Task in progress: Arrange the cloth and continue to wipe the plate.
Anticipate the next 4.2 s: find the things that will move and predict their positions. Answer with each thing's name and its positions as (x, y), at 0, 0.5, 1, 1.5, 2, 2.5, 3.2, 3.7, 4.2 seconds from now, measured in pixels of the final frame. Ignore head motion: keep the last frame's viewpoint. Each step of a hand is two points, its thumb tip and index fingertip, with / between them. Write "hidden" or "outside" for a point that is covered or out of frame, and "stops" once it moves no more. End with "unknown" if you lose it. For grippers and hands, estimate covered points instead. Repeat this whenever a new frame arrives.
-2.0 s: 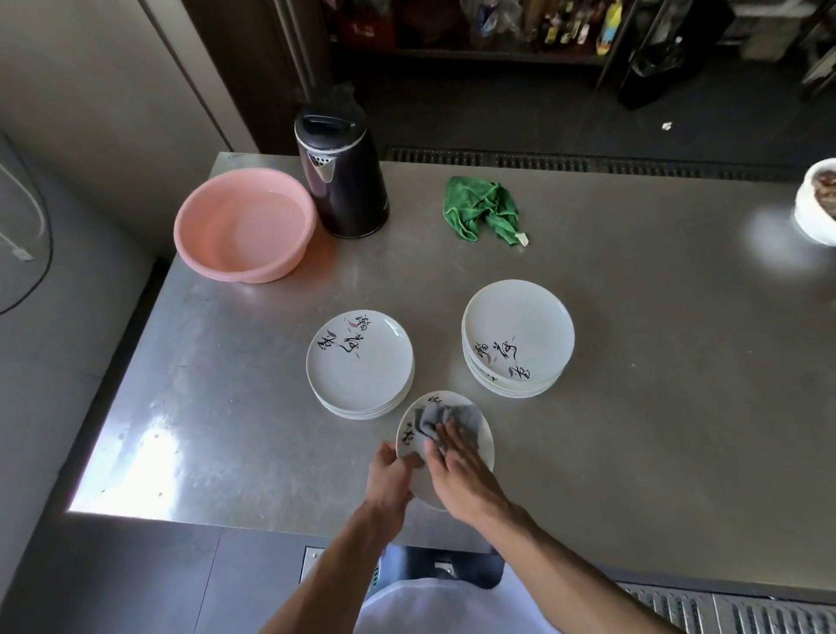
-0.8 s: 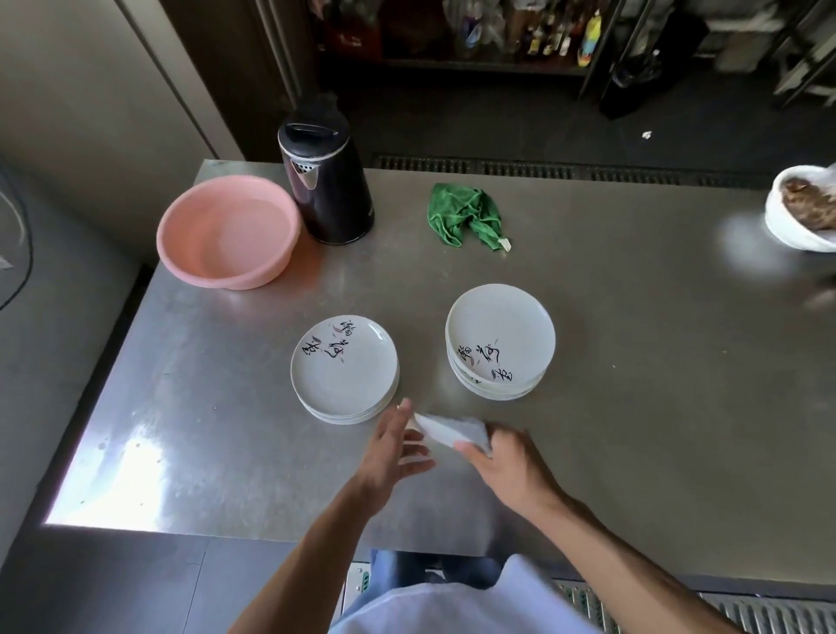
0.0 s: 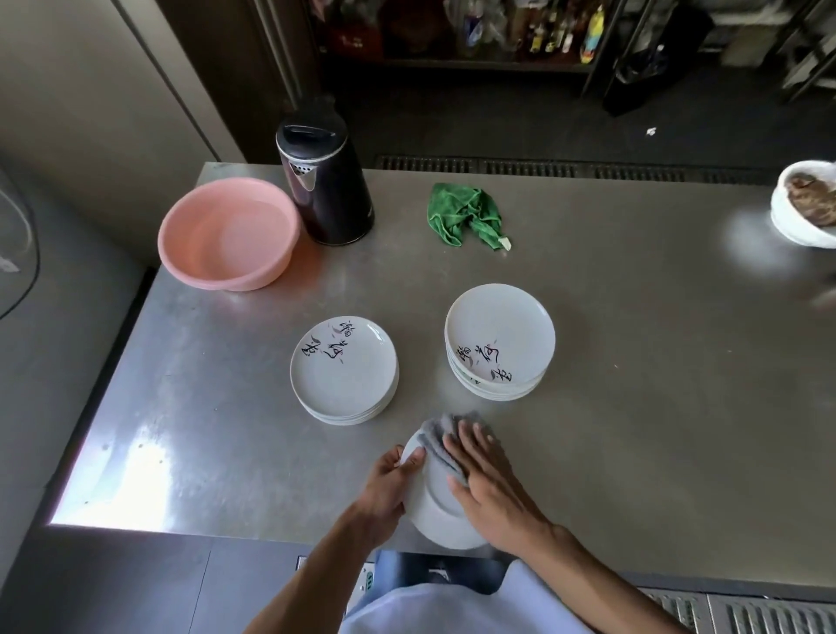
grey cloth: (447, 439) (458, 463) (453, 448) (426, 433) (479, 415) (446, 414) (439, 423) (471, 416) (435, 419)
white plate with black calligraphy: (451, 486) (455, 473) (453, 473) (460, 475) (446, 460) (451, 467) (447, 476) (439, 457) (451, 473)
left hand: (428, 454)/(423, 465) (432, 445)/(433, 450) (433, 441)/(435, 447) (442, 452)/(445, 445) (429, 459)/(428, 444) (438, 455)/(437, 438) (443, 464)/(441, 453) (430, 467)/(428, 442) (442, 471)/(443, 451)
right hand: (451, 470)/(452, 424) (444, 497)/(447, 444) (456, 461)/(451, 428) (428, 447)/(422, 415) (468, 424)/(476, 399) (442, 427)/(442, 394) (437, 440)/(438, 405) (462, 430)/(471, 396) (431, 443)/(432, 408)

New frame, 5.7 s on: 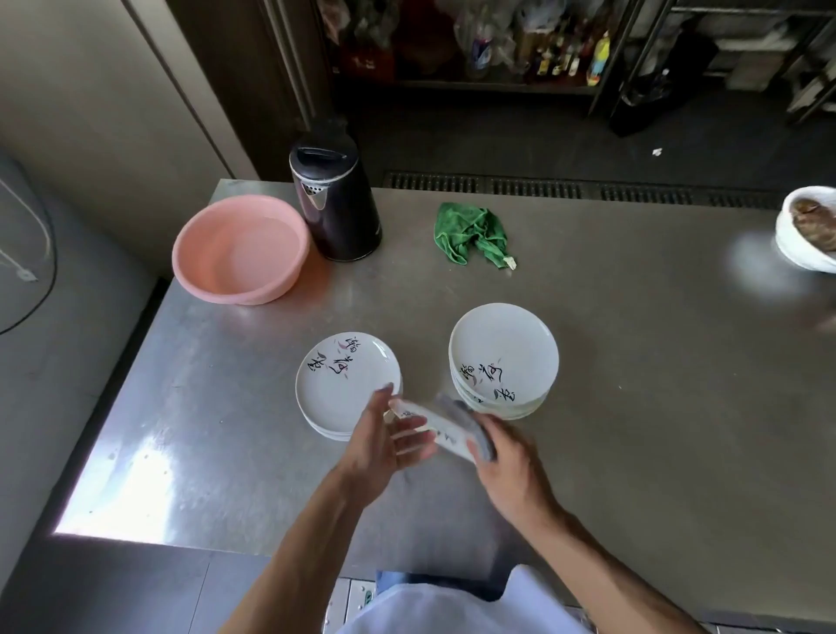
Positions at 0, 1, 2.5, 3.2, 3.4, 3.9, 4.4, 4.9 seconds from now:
grey cloth: (470, 425) (493, 455) (405, 390) (433, 372) (453, 419) (465, 500) (450, 476) (451, 447)
white plate with black calligraphy: (439, 427) (489, 354) (507, 353) stops
white plate with black calligraphy: (347, 382) (347, 382) (346, 382) (412, 421) (445, 463) (467, 478) stops
left hand: (402, 389)/(414, 404) (445, 372)/(458, 350) (300, 407)/(304, 394) (372, 422)/(380, 392) (400, 461)/(421, 433) (417, 482)/(439, 452) (419, 476)/(442, 453) (435, 468)/(451, 453)
right hand: (474, 434)/(465, 406) (491, 442)/(491, 446) (401, 386)/(396, 400) (431, 381)/(425, 360) (452, 434)/(445, 400) (464, 535)/(443, 509) (445, 502)/(424, 473) (438, 467)/(436, 430)

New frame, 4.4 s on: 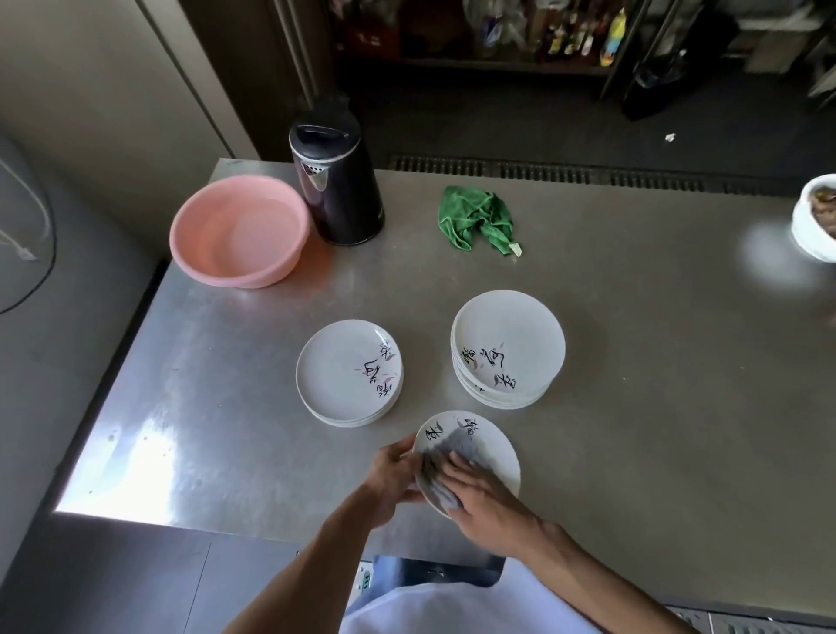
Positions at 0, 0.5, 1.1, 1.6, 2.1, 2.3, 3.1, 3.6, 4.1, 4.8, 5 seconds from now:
grey cloth: (449, 464) (451, 436) (474, 442) (454, 446) (437, 454) (429, 458) (417, 456) (439, 449) (450, 442) (446, 440) (433, 453)
white plate with black calligraphy: (468, 465) (472, 468) (454, 461) (453, 483) (444, 477) (449, 480) (442, 484) (441, 480) (446, 481) (430, 463) (440, 481)
left hand: (418, 464)/(442, 442) (435, 456)/(451, 442) (431, 488)/(435, 441) (419, 493)/(424, 474) (424, 467)/(425, 462) (413, 486)/(428, 467) (424, 484)/(418, 467) (412, 498)/(418, 463) (419, 505)/(426, 473) (408, 496)/(405, 468) (417, 489)/(407, 482)
right hand: (444, 491)/(424, 461) (438, 456)/(436, 418) (461, 465)/(463, 421) (444, 477)/(437, 431) (432, 477)/(423, 436) (432, 481)/(413, 445) (406, 479)/(407, 448) (433, 474)/(432, 441) (438, 469)/(442, 432) (447, 463)/(452, 429) (429, 483)/(426, 449)

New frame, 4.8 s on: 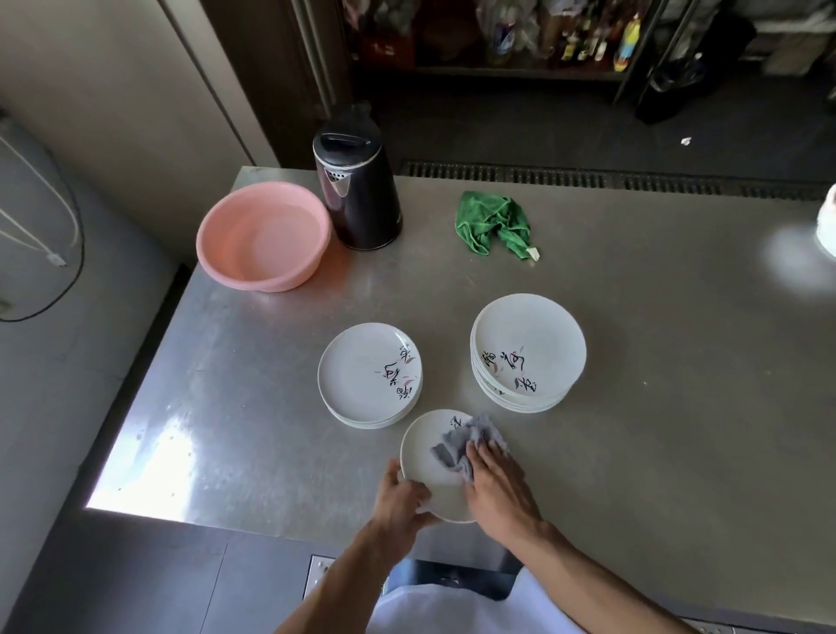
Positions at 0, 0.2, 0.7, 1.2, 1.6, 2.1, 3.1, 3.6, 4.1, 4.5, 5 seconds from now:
grey cloth: (466, 443) (453, 455) (458, 472) (496, 439) (527, 430) (480, 487) (478, 440) (478, 440) (443, 446) (429, 453) (490, 431)
white plate with black calligraphy: (452, 465) (462, 483) (456, 462) (476, 457) (481, 492) (478, 489) (477, 502) (474, 492) (479, 495) (473, 497) (466, 487)
left hand: (430, 498)/(426, 469) (439, 491)/(428, 483) (429, 474)/(437, 468) (443, 435)/(446, 444) (458, 463)/(449, 476) (450, 461)/(454, 469) (455, 469)/(456, 463) (454, 465)/(453, 458) (460, 479)/(463, 471) (457, 485)/(459, 475) (456, 492)/(454, 469)
right hand: (467, 466)/(472, 432) (449, 485)/(446, 451) (456, 487)/(450, 475) (508, 451)/(504, 446) (520, 437)/(522, 451) (475, 533)/(464, 488) (479, 453)/(478, 422) (471, 455)/(479, 423) (445, 468)/(441, 438) (433, 476)/(429, 439) (477, 444)/(486, 420)

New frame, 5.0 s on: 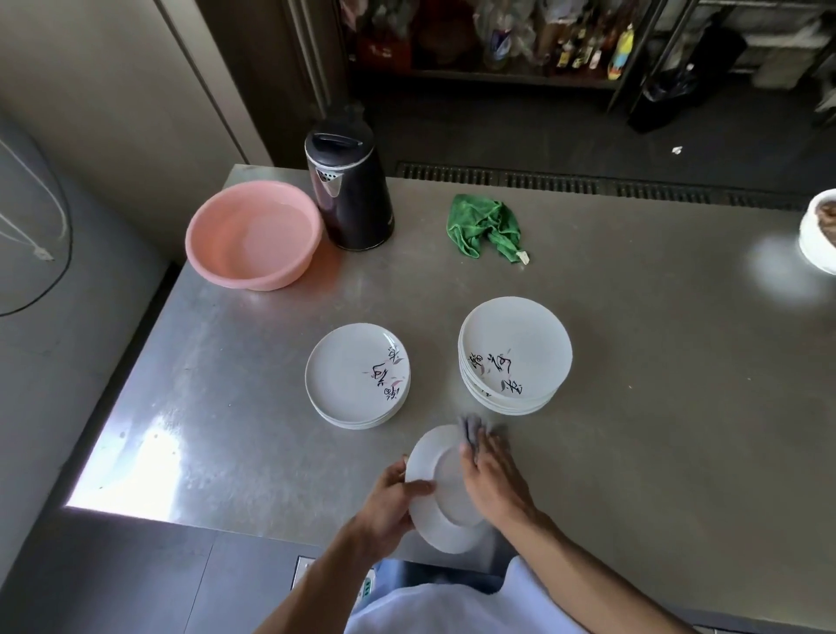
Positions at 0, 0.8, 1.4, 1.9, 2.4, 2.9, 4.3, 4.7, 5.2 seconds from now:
grey cloth: (475, 433) (452, 434) (438, 445) (419, 449) (451, 436) (464, 438) (490, 464) (486, 449) (459, 423)
white plate with black calligraphy: (451, 488) (446, 491) (441, 506) (446, 487) (450, 495) (447, 440) (509, 345) (517, 346) (517, 346)
left hand: (440, 493)/(439, 470) (436, 487)/(439, 473) (436, 489)/(435, 477) (437, 480)/(432, 465) (442, 487)/(442, 469) (428, 414)/(443, 425) (468, 359)/(466, 346) (481, 361)/(486, 378) (447, 382)/(448, 393)
right hand: (463, 445)/(472, 422) (449, 450)/(458, 420) (435, 467)/(442, 432) (424, 472)/(423, 436) (447, 453)/(439, 419) (475, 458)/(461, 421) (489, 444)/(484, 443) (492, 415)/(480, 405) (471, 393)/(451, 392)

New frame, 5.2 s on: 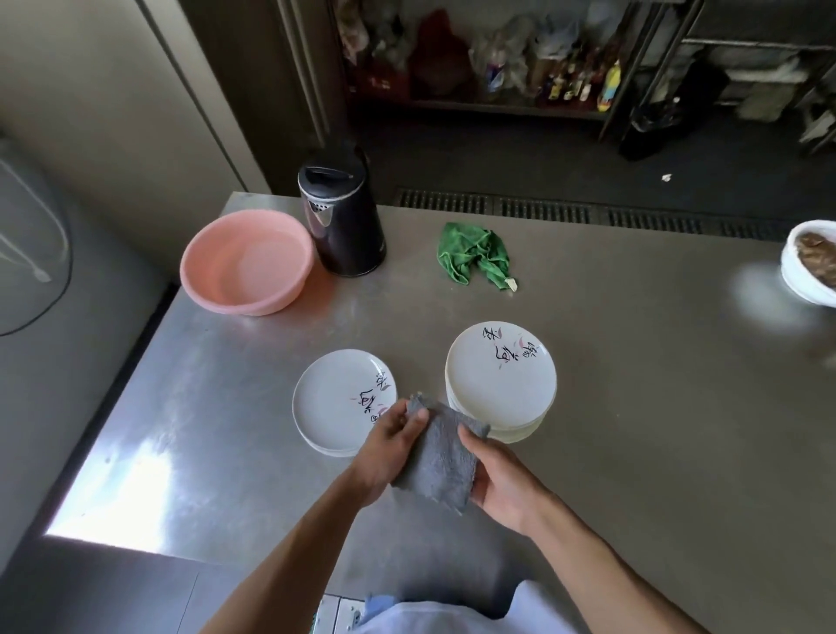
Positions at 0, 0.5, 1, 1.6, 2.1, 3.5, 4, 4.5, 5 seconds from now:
grey cloth: (440, 452) (435, 456) (397, 422) (412, 388) (469, 486) (458, 470) (479, 472) (466, 473) (432, 478)
white plate with black calligraphy: (344, 400) (344, 400) (344, 399) (368, 420) (452, 507) (476, 511) (449, 495) (454, 510) (444, 521)
left hand: (429, 410)/(431, 421) (343, 404)/(331, 397) (298, 409)/(300, 397) (324, 421)/(333, 399) (408, 495)/(424, 469) (423, 502)/(451, 476) (407, 509)/(408, 487) (415, 524)/(429, 496) (414, 519)/(417, 511)
right hand: (452, 422)/(433, 421) (445, 431)/(432, 425) (395, 405)/(390, 411) (413, 408)/(402, 422) (443, 520)/(446, 482) (441, 483)/(444, 450) (458, 497)/(466, 459) (442, 491)/(442, 456) (420, 501)/(415, 472)

